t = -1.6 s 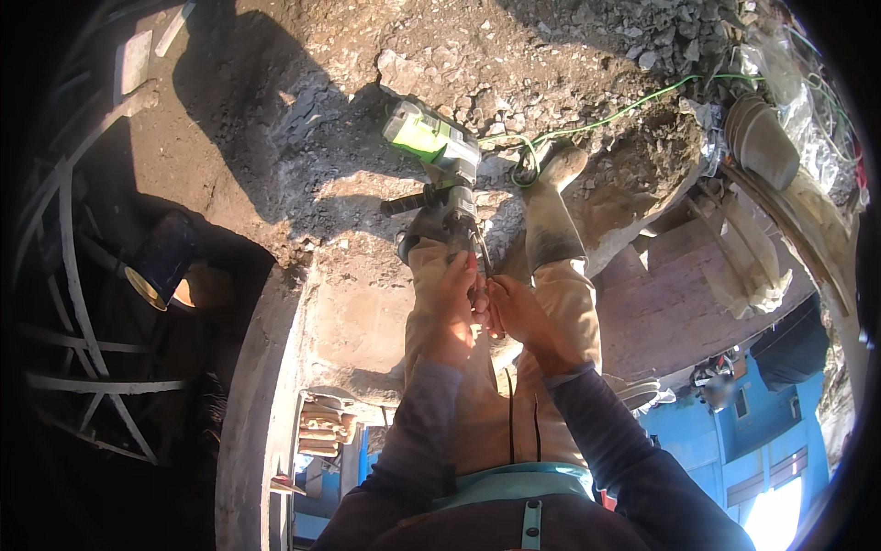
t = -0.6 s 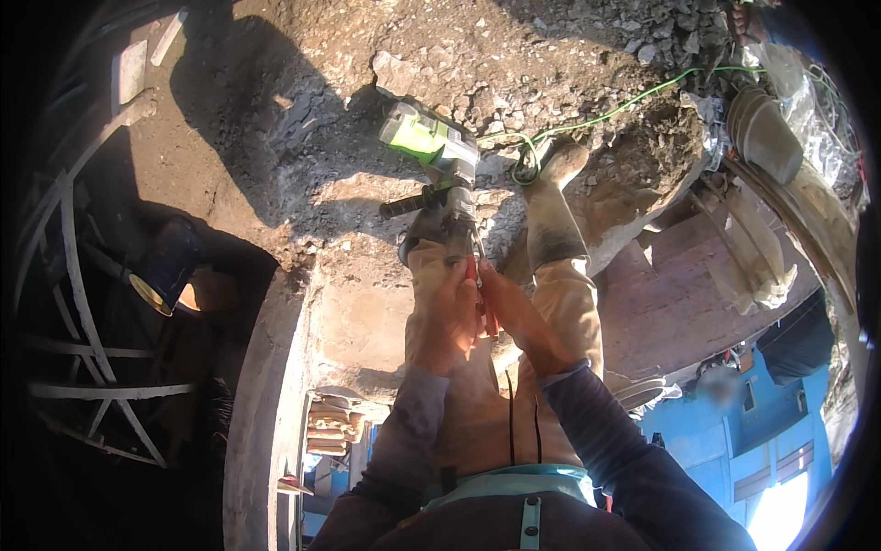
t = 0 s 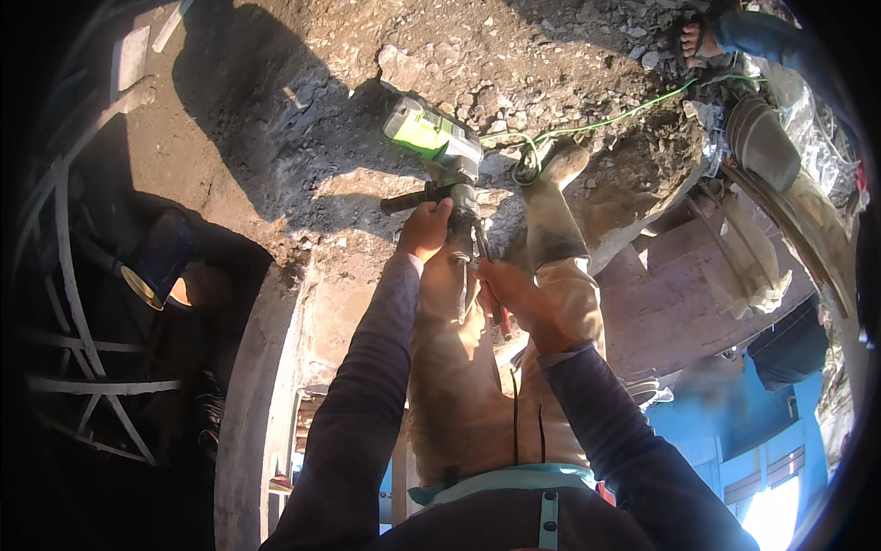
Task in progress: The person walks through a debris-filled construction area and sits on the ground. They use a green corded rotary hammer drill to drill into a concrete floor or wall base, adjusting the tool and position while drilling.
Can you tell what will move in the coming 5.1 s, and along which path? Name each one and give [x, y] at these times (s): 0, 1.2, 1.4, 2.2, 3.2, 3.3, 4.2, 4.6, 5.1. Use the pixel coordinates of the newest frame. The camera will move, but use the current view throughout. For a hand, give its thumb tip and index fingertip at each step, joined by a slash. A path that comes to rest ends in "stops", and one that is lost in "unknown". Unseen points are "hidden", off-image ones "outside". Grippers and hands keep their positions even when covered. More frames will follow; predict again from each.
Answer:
green corded rotary hammer drill: [454, 153] [455, 154] [459, 151] [470, 145] [484, 135] stops
red-handled pliers: [489, 269] [532, 216] [527, 209] [532, 191] [553, 165] [551, 163] [554, 165] [545, 165] [554, 172]
left hand: [444, 199]/[432, 207] [477, 177]/[496, 184] [483, 169]/[500, 173] [502, 155]/[513, 158] [513, 147]/[530, 151] stops
right hand: [474, 268]/[482, 290] [556, 240]/[531, 198] [548, 230]/[528, 193] [530, 219]/[537, 165] [572, 180]/[564, 156] [571, 178]/[562, 154] [574, 179]/[566, 162] [565, 187]/[556, 148] [573, 191]/[580, 189]

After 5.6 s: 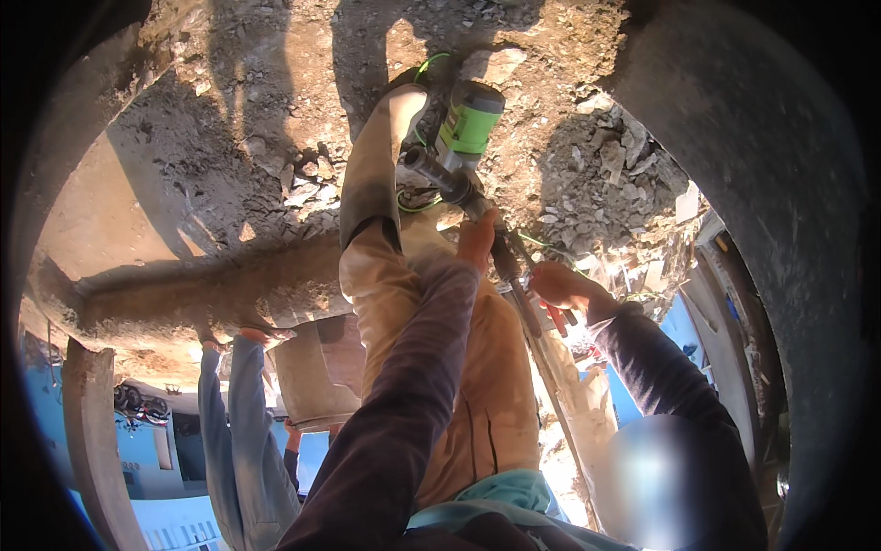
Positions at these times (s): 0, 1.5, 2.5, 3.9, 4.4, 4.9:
red-handled pliers: [533, 267] [539, 258] [540, 264] [539, 267] [549, 256] [544, 259]
left hand: [494, 206]/[493, 217] [483, 188]/[463, 197] [454, 167]/[446, 164] [460, 172]/[455, 170] stops
right hand: [534, 289]/[536, 295] [547, 286]/[548, 289] [548, 287]/[535, 267] [533, 281]/[549, 284] [555, 272]/[565, 255] [546, 278]/[557, 269]

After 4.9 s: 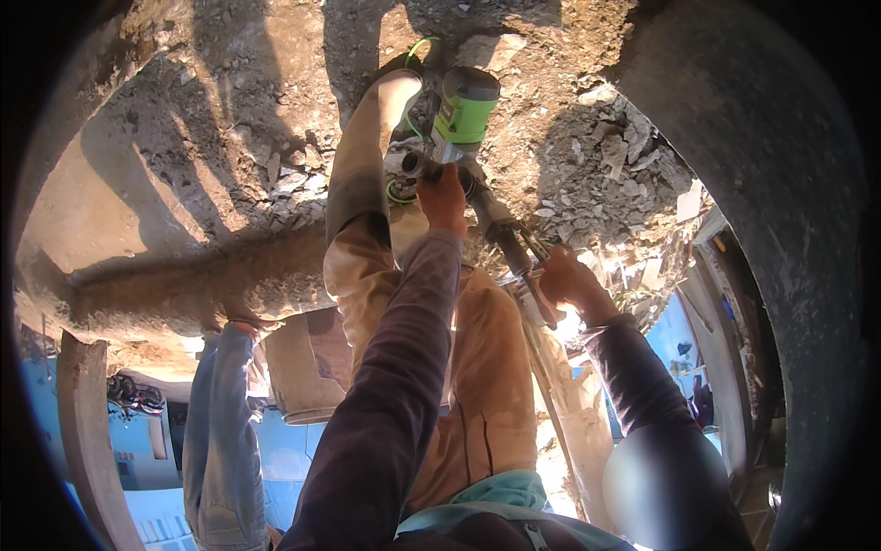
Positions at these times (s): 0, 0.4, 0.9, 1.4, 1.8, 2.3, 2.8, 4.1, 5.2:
red-handled pliers: [540, 258] [537, 271] [549, 255] [540, 264] [540, 261] [539, 260] [533, 264] [530, 266] [516, 283]
left hand: [450, 165]/[446, 162] [443, 165]/[439, 163] [441, 165]/[437, 163] [443, 165]/[439, 163] [444, 164]/[441, 163] [443, 166]/[439, 164] [443, 167]/[439, 166] [442, 167]/[435, 166] [433, 169]/[426, 169]
right hand: [540, 278]/[553, 268] [532, 284]/[531, 289] [551, 272]/[550, 255] [545, 284]/[544, 270] [551, 283]/[549, 271] [546, 282]/[547, 265] [542, 288]/[542, 270] [527, 282]/[538, 280] [515, 301]/[518, 309]

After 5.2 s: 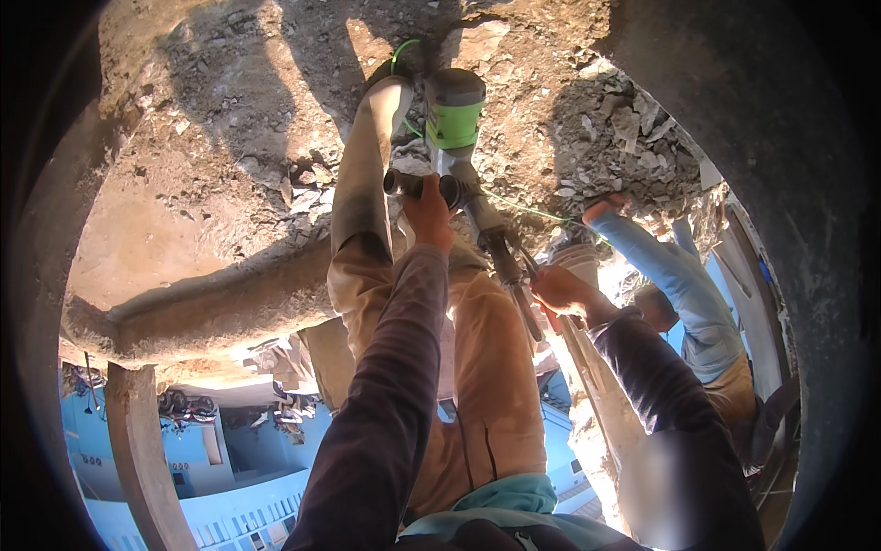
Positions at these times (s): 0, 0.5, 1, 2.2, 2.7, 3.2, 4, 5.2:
red-handled pliers: [534, 275] [548, 261] [549, 255] [551, 263] [558, 249] [558, 247] [558, 249] [559, 260]
left hand: [435, 174]/[430, 173] [440, 173]/[439, 171] [449, 172]/[445, 168] [448, 170]/[447, 171] stops
right hand: [534, 294]/[538, 301] [554, 278]/[557, 266] [557, 273]/[560, 262] [556, 278]/[561, 290] [563, 266]/[570, 255] [567, 270]/[572, 251] [563, 268]/[569, 273] [560, 281]/[563, 283]

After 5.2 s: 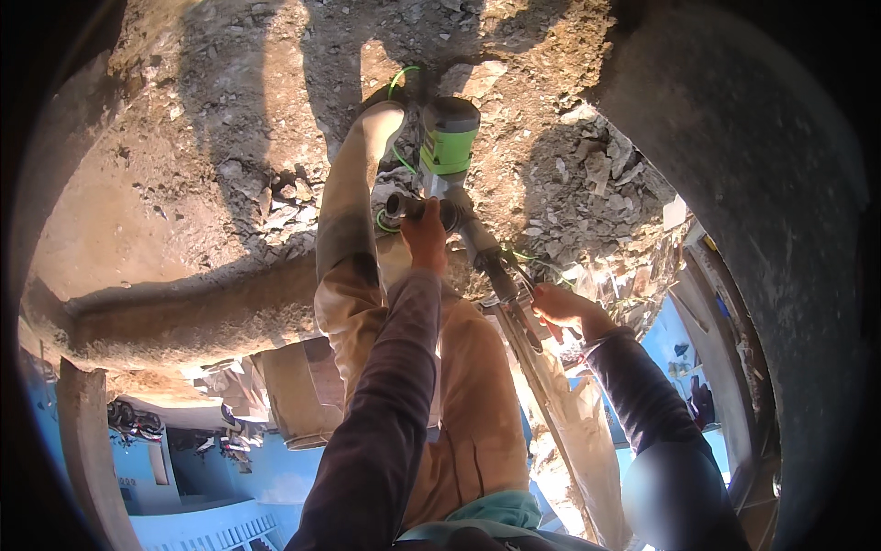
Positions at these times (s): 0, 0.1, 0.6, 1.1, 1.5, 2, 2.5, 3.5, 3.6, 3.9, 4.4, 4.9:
red-handled pliers: [531, 291] [534, 289] [543, 283] [541, 283] [544, 281] [542, 280] [535, 286] [531, 294] [532, 294] [530, 291] [547, 280] [546, 283]
right hand: [532, 310]/[534, 313] [535, 307]/[534, 305] [546, 301]/[546, 291] [546, 303]/[545, 295] [547, 301]/[549, 289] [552, 301]/[552, 287] [520, 297]/[551, 294] [539, 325]/[544, 327] [540, 326]/[545, 328] [534, 321]/[534, 324] [550, 297]/[549, 290] [547, 298]/[551, 294]

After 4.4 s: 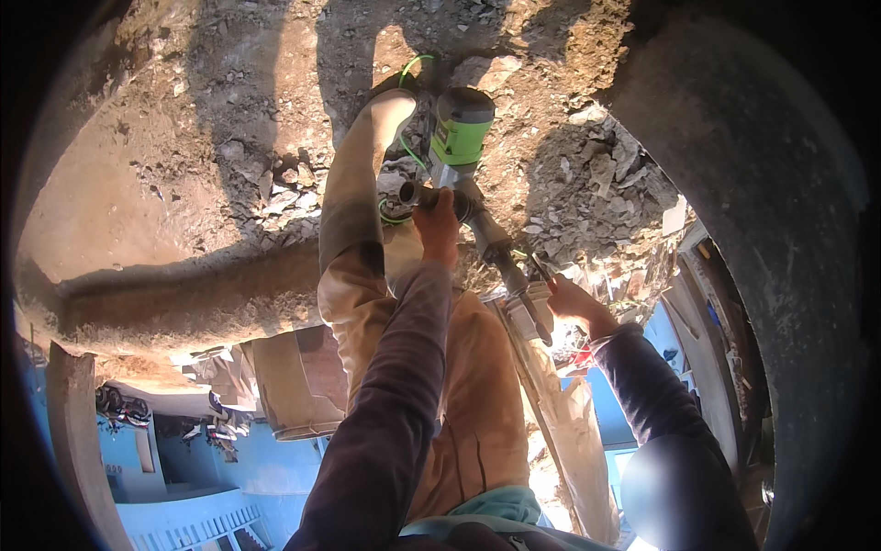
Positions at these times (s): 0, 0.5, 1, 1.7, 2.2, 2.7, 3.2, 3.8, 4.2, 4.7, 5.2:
green corded rotary hammer drill: [454, 171] [455, 171] [455, 170] [455, 170] [455, 171] [454, 172] [453, 171] [450, 170] [450, 171] [439, 167] [428, 165]
red-handled pliers: [548, 280] [546, 282] [543, 283] [540, 285] [542, 284] [543, 286] [541, 286] [552, 284] [545, 309] [480, 324] [450, 316]
left hand: [446, 189]/[445, 190] [446, 188]/[447, 190] [447, 188]/[449, 190] [449, 189]/[448, 190] [450, 189]/[449, 191] [449, 189]/[447, 192] [445, 191]/[446, 193] [442, 188]/[439, 187] [430, 182]/[427, 184] [396, 170]/[392, 169] [382, 163]/[381, 158]
right hand: [550, 297]/[549, 290] [547, 297]/[551, 294] [546, 302]/[551, 293] [540, 305]/[550, 299] [542, 309]/[548, 302] [545, 304]/[552, 302] [538, 307]/[543, 318] [552, 298]/[555, 296] [534, 323]/[534, 322] [476, 345]/[471, 329] [450, 338]/[440, 310]

